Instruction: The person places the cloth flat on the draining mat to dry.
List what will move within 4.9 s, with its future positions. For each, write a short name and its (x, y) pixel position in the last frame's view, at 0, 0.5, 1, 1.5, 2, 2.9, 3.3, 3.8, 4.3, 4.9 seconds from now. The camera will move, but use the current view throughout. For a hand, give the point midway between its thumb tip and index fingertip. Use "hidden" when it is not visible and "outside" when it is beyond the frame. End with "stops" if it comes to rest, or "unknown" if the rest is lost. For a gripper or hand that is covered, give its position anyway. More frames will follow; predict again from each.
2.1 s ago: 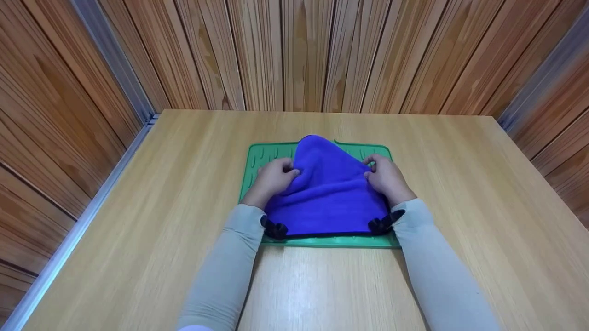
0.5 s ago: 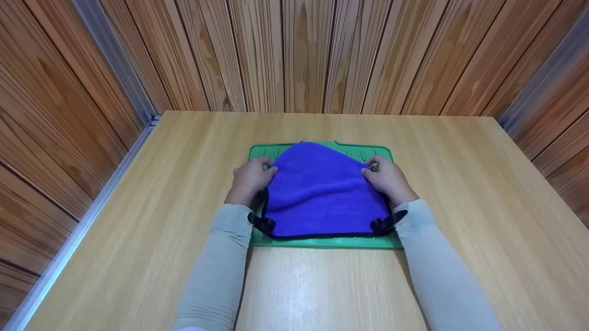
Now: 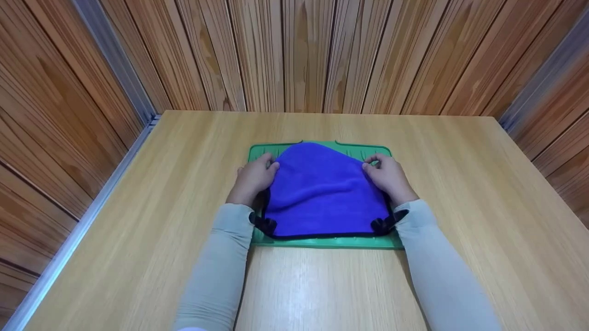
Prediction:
left hand: (281, 165) (279, 164) (277, 166) (279, 168) (277, 170) (276, 165) (275, 168) (275, 170) (283, 180) (280, 199)
right hand: (368, 165) (370, 165) (371, 166) (368, 167) (369, 170) (368, 165) (369, 169) (374, 168) (373, 176) (376, 196)

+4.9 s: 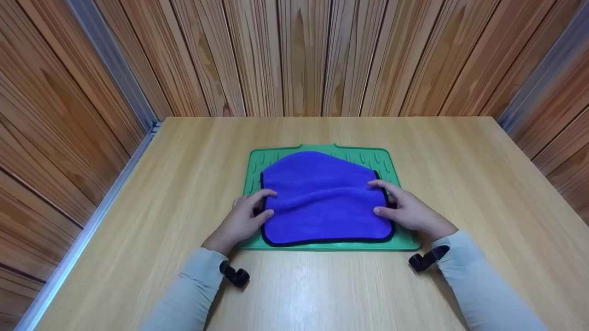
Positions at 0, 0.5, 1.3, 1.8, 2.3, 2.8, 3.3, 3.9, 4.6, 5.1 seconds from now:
left hand: (280, 203) (276, 209) (276, 217) (273, 189) (271, 181) (272, 174) (280, 168) (271, 165) (271, 158) (271, 156)
right hand: (375, 198) (373, 206) (373, 212) (373, 187) (373, 174) (368, 166) (367, 164) (373, 159) (365, 157) (368, 150)

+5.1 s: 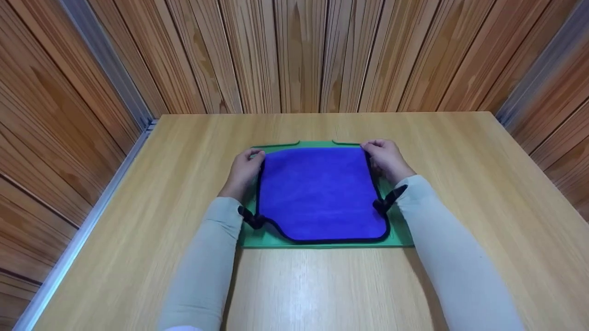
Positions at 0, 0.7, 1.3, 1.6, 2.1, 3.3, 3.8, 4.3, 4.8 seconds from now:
left hand: (269, 153) (266, 151) (269, 151) (272, 152) (274, 154) (270, 144) (285, 154) (296, 163) (279, 156)
right hand: (366, 147) (369, 140) (359, 144) (364, 148) (363, 149) (364, 127) (348, 143) (338, 158) (356, 147)

